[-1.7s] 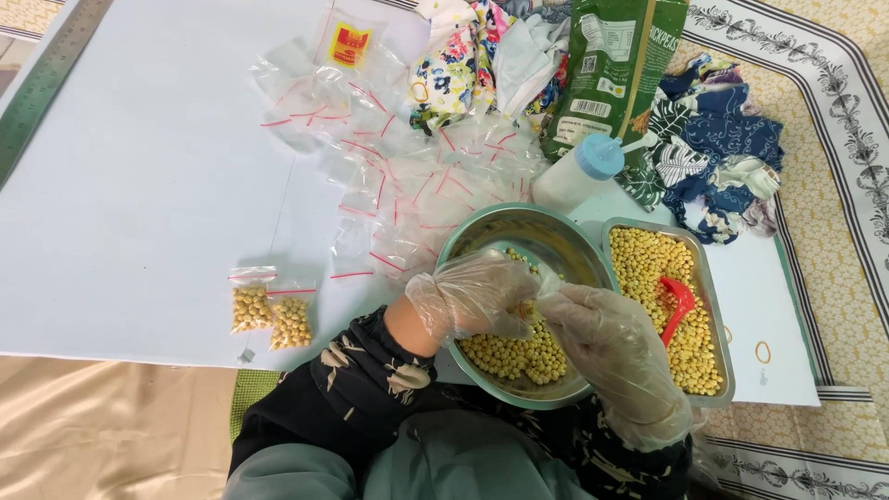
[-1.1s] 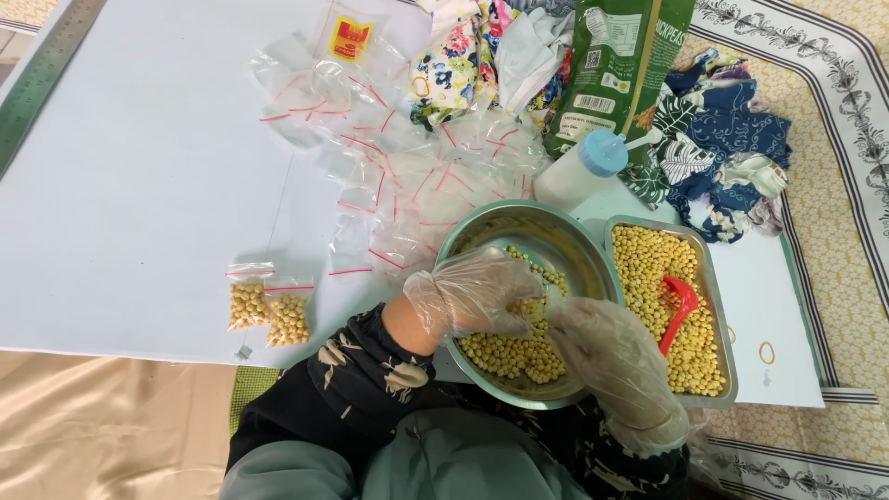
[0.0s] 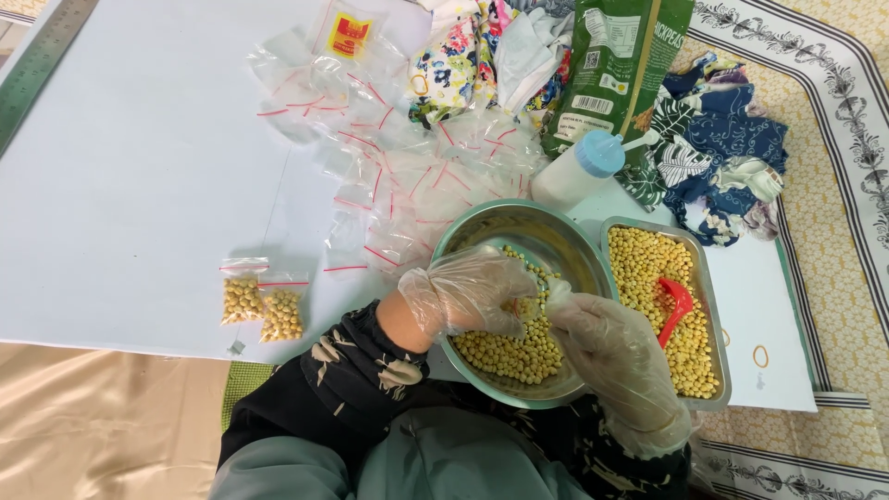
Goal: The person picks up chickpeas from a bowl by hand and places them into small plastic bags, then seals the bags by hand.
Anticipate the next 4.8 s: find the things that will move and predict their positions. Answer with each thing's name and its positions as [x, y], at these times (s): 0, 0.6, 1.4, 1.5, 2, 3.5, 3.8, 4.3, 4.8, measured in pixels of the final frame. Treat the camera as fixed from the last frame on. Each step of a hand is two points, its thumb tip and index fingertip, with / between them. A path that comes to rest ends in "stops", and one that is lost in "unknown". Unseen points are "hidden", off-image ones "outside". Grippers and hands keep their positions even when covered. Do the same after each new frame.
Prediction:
small clear zip bag of chickpeas: [528, 307] [527, 302] [541, 328] [548, 329] [554, 327] [534, 337] [532, 338] [537, 354] [543, 353]
left hand: [513, 329]/[523, 300] [511, 325]/[523, 295] [525, 344]/[530, 317] [536, 350]/[535, 326] [563, 355]/[550, 333] [532, 335]/[525, 331] [531, 332]/[529, 329] [540, 340]/[534, 343] [541, 336]/[532, 345]
right hand: [551, 331]/[547, 318] [545, 314]/[541, 306] [573, 327]/[567, 318] [581, 328]/[578, 320] [562, 338]/[573, 310] [547, 325]/[553, 321] [541, 325]/[551, 315] [547, 334]/[552, 335] [563, 326]/[565, 331]

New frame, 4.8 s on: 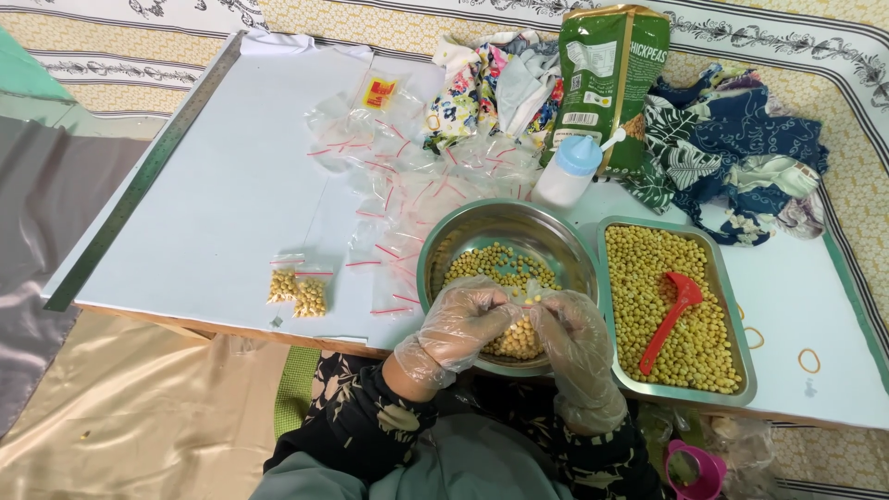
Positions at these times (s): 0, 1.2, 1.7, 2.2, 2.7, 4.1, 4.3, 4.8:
left hand: [510, 312]/[505, 321] [514, 311]/[513, 309] [511, 309]/[506, 313] [514, 311]/[517, 308] [513, 319]/[517, 320] [507, 309]/[508, 310] stops

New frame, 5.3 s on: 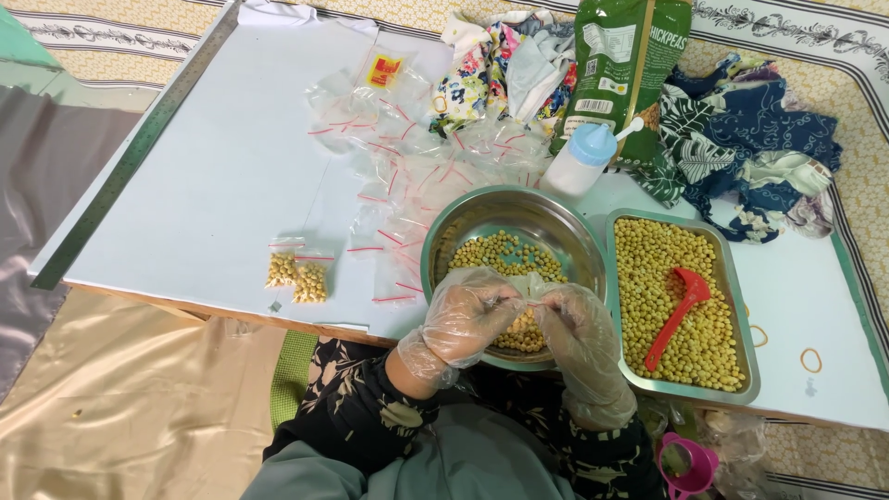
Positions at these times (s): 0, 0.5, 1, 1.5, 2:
left hand: [515, 292]/[525, 293] [521, 304]/[523, 308] [514, 305]/[516, 303] [511, 302]/[510, 302] [507, 294]/[504, 294]

